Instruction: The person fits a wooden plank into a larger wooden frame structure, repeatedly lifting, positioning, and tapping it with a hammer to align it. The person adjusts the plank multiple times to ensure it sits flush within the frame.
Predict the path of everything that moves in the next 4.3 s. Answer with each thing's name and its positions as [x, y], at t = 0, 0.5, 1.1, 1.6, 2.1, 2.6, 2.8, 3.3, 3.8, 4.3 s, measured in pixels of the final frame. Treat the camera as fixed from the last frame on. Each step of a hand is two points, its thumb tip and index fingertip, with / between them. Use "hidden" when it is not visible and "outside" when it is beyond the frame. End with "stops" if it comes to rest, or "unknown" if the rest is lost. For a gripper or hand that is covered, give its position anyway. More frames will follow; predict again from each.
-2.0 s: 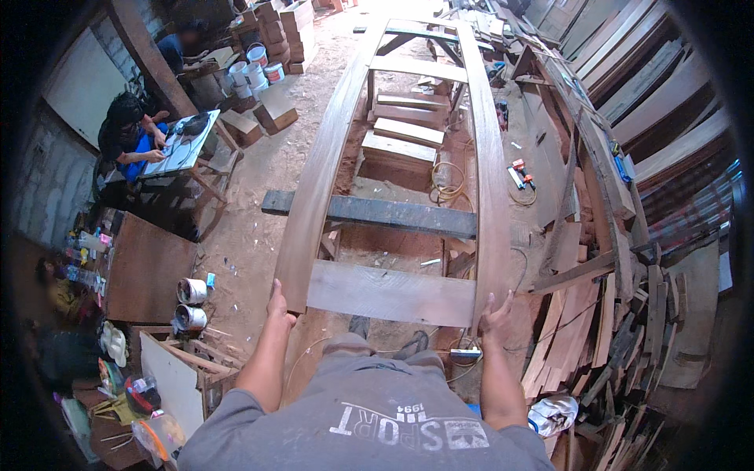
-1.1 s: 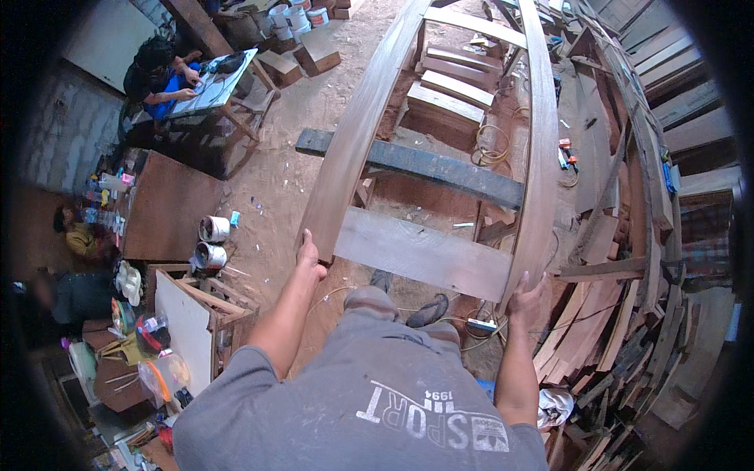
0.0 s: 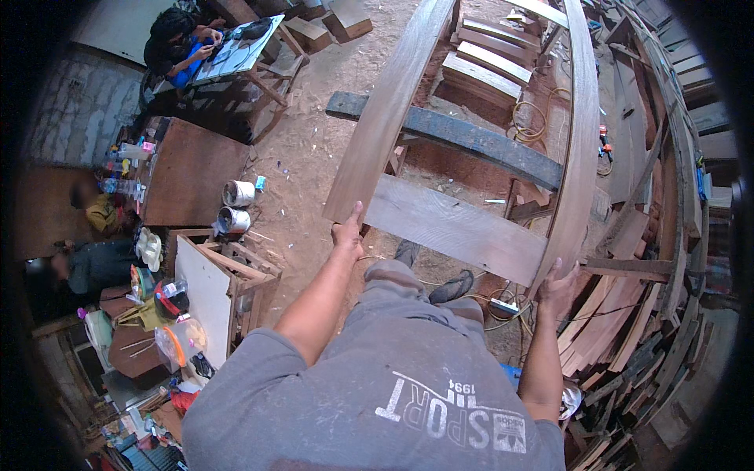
large wooden door frame: [489, 80] [490, 83] [500, 91] [501, 93] [502, 92] [497, 99] [496, 104] [497, 100] [500, 95] [496, 77]
left hand: [360, 204]/[352, 207] [360, 204]/[354, 207] [354, 203]/[356, 207] [354, 203]/[354, 207] [354, 202]/[354, 206] [424, 227]/[424, 231] [434, 229]/[431, 231] [432, 228]/[431, 230] [432, 226]/[431, 230] [408, 242]/[405, 244]
right hand: [560, 258]/[578, 263] [560, 258]/[578, 262] [559, 262]/[579, 265] [557, 262]/[577, 266] [559, 261]/[578, 264] [545, 276]/[560, 274] [542, 279]/[557, 275] [542, 277]/[556, 273] [542, 277]/[554, 271] [552, 271]/[563, 275]

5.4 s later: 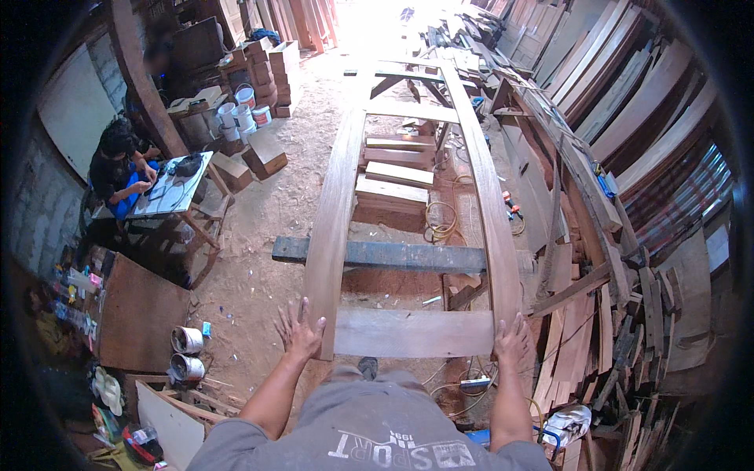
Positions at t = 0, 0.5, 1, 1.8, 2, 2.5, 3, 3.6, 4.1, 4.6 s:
large wooden door frame: [406, 177] [408, 182] [399, 191] [373, 153] [375, 135] [462, 177] stops
left hand: [323, 322]/[304, 300] [334, 307]/[320, 283] [339, 311]/[326, 288] [197, 353]/[193, 360] [223, 307]/[223, 314] [222, 209]/[216, 220] [244, 172]/[239, 184] [275, 133]/[269, 143] [291, 112]/[284, 121] [304, 88]/[299, 94]
right hand: [502, 323]/[521, 313] [502, 321]/[521, 311] [502, 320]/[518, 312] [327, 245]/[346, 230] [331, 243]/[350, 233] [356, 172]/[356, 188] [337, 93]/[348, 110] [352, 63]/[358, 78] [388, 60]/[377, 64] [397, 55]/[387, 57]

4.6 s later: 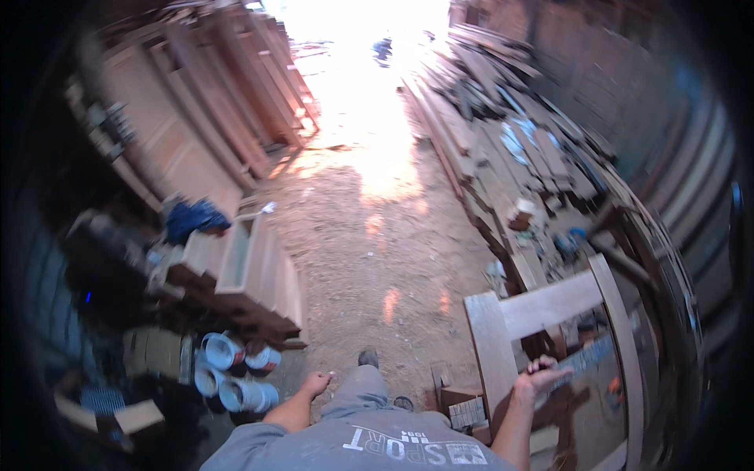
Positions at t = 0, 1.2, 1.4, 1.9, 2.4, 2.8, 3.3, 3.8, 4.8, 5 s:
large wooden door frame: [565, 389] [600, 385] [595, 392] [601, 413] [596, 419] [598, 416] [597, 422] [598, 414] [600, 413] [600, 407]
left hand: [333, 373]/[328, 383] [468, 257]/[460, 256] [528, 259]/[525, 256] [605, 296]/[615, 290] [601, 299]/[610, 293] [601, 302]/[609, 295] [600, 301]/[609, 294] [603, 301]/[611, 295] stops
right hand: [574, 369]/[549, 366] [518, 329]/[517, 338] [501, 337]/[508, 360] [487, 337]/[466, 359] [492, 333]/[473, 354] [490, 337]/[470, 357] stops

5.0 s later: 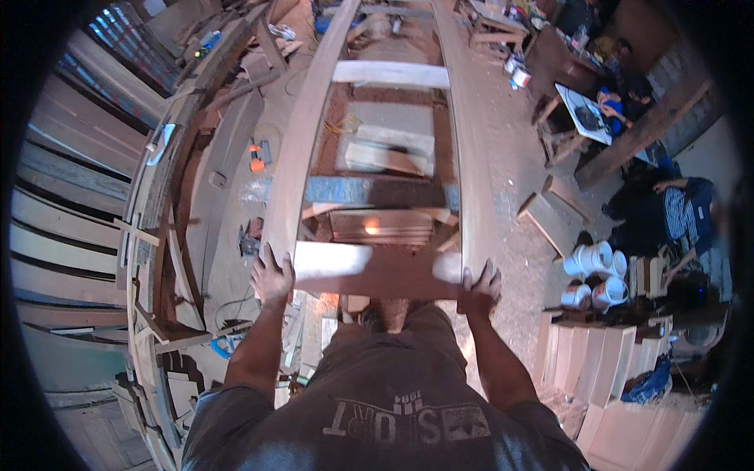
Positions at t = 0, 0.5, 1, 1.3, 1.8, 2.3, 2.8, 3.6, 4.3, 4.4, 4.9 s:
large wooden door frame: [386, 132] [387, 132] [386, 142] [383, 145] [381, 154] [382, 158] [381, 160] [382, 144] [386, 139] [388, 136] [412, 128]
left hand: [287, 259]/[265, 245] [290, 260]/[267, 248] [279, 263]/[256, 249] [259, 261]/[256, 267] [260, 258]/[261, 271] [263, 281]/[245, 288] [269, 279]/[265, 292] [271, 279]/[263, 293] [296, 274]/[275, 266] [334, 266]/[312, 254] [494, 205]/[469, 188]
right hand: [468, 272]/[492, 262] [466, 274]/[492, 262] [486, 273]/[496, 265] [512, 267]/[503, 271] [504, 260]/[495, 264] [486, 279]/[480, 285] [315, 339]/[324, 333] [301, 339]/[312, 331] [475, 299]/[488, 279] [469, 305]/[481, 280] [534, 319]/[535, 312]

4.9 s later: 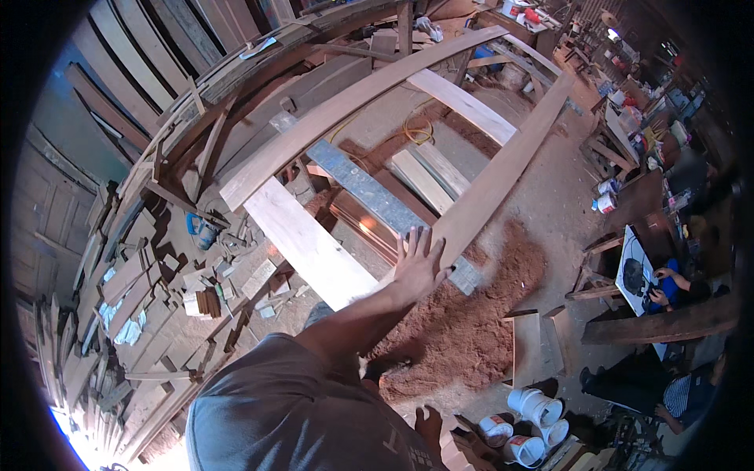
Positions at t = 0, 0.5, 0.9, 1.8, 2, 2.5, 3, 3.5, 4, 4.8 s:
large wooden door frame: [418, 147] [433, 145] [451, 127] [454, 116] stops
left hand: [449, 270]/[439, 237] [451, 267]/[440, 235] [477, 208]/[463, 199] [487, 151]/[479, 164] stops
right hand: [417, 406]/[427, 404] [463, 382]/[467, 382] [527, 330]/[528, 333] [506, 129]/[503, 128] [500, 142]/[499, 143] [501, 144]/[498, 146] [501, 146]/[499, 148] [500, 142]/[499, 144] [502, 141]/[501, 145] [486, 130]/[484, 135]

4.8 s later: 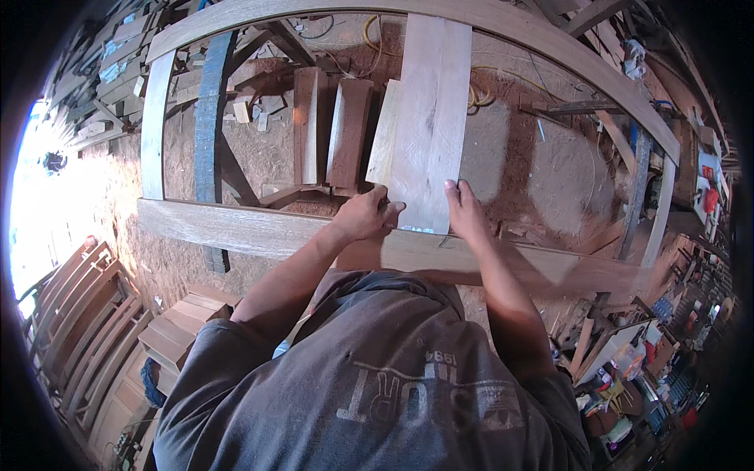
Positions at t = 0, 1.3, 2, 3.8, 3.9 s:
left hand: [401, 205]/[382, 205] [400, 206]/[380, 210] [364, 62]/[387, 80] [410, 153]/[390, 148] [410, 166]/[387, 158]
right hand: [449, 182]/[457, 180] [446, 185]/[453, 190] [447, 193]/[451, 197] [441, 196]/[448, 195] [440, 198]/[449, 196]

